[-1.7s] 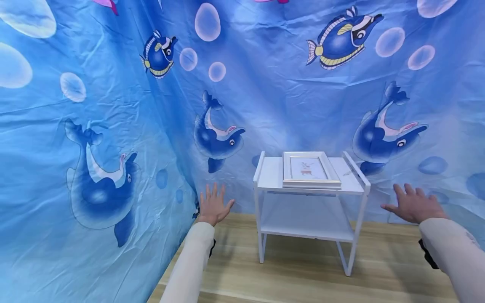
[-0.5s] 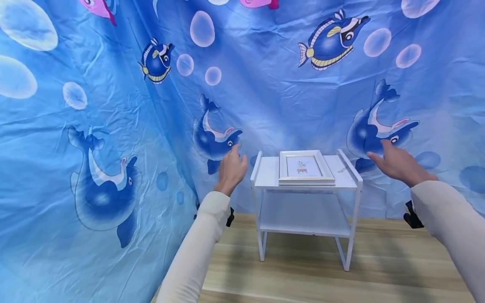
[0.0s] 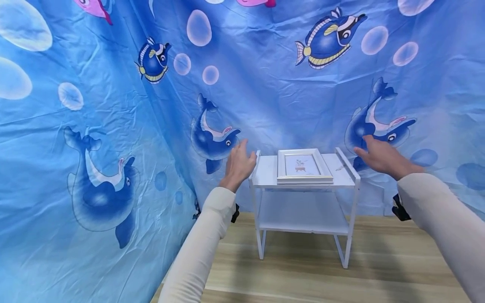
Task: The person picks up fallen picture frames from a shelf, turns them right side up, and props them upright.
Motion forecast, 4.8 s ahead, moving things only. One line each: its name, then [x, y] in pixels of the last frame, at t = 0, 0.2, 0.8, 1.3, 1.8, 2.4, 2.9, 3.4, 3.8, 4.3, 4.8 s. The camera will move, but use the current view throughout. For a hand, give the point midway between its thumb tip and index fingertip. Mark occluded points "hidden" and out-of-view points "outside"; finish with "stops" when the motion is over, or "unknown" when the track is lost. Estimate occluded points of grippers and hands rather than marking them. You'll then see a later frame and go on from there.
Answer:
left hand: [247, 144] [251, 143] [266, 143] [272, 146] [275, 149] [276, 151] [277, 153] [278, 156] stops
right hand: [358, 140] [352, 140] [334, 143] [327, 146] [323, 151] [318, 153] [318, 156] stops

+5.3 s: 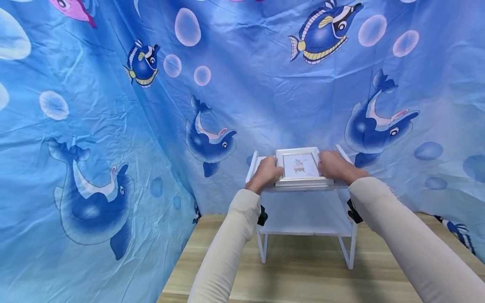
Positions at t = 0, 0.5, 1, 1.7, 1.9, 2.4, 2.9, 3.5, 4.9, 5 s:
white picture frame with plant print: [300, 165] [300, 165] [301, 162] [300, 160] [300, 159] [300, 156] [299, 154] [299, 152] [300, 147] [300, 146]
left hand: [278, 169] [278, 171] [279, 166] [279, 162] [278, 161] [277, 157] [275, 153] [274, 151] [273, 146] [272, 146]
right hand: [316, 159] [317, 160] [318, 161] [317, 154] [317, 152] [318, 148] [319, 146] [319, 143] [322, 137] [322, 136]

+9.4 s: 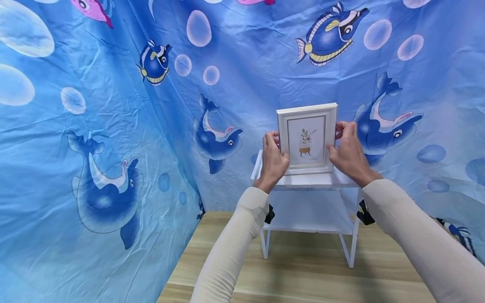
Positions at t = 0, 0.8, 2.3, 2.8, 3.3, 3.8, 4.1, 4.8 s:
left hand: [278, 143] [278, 143] [276, 141] [274, 147] [278, 155] [279, 157] stops
right hand: [331, 135] [297, 113] [276, 117] [276, 117] [276, 116] [277, 117] [278, 118] [281, 117]

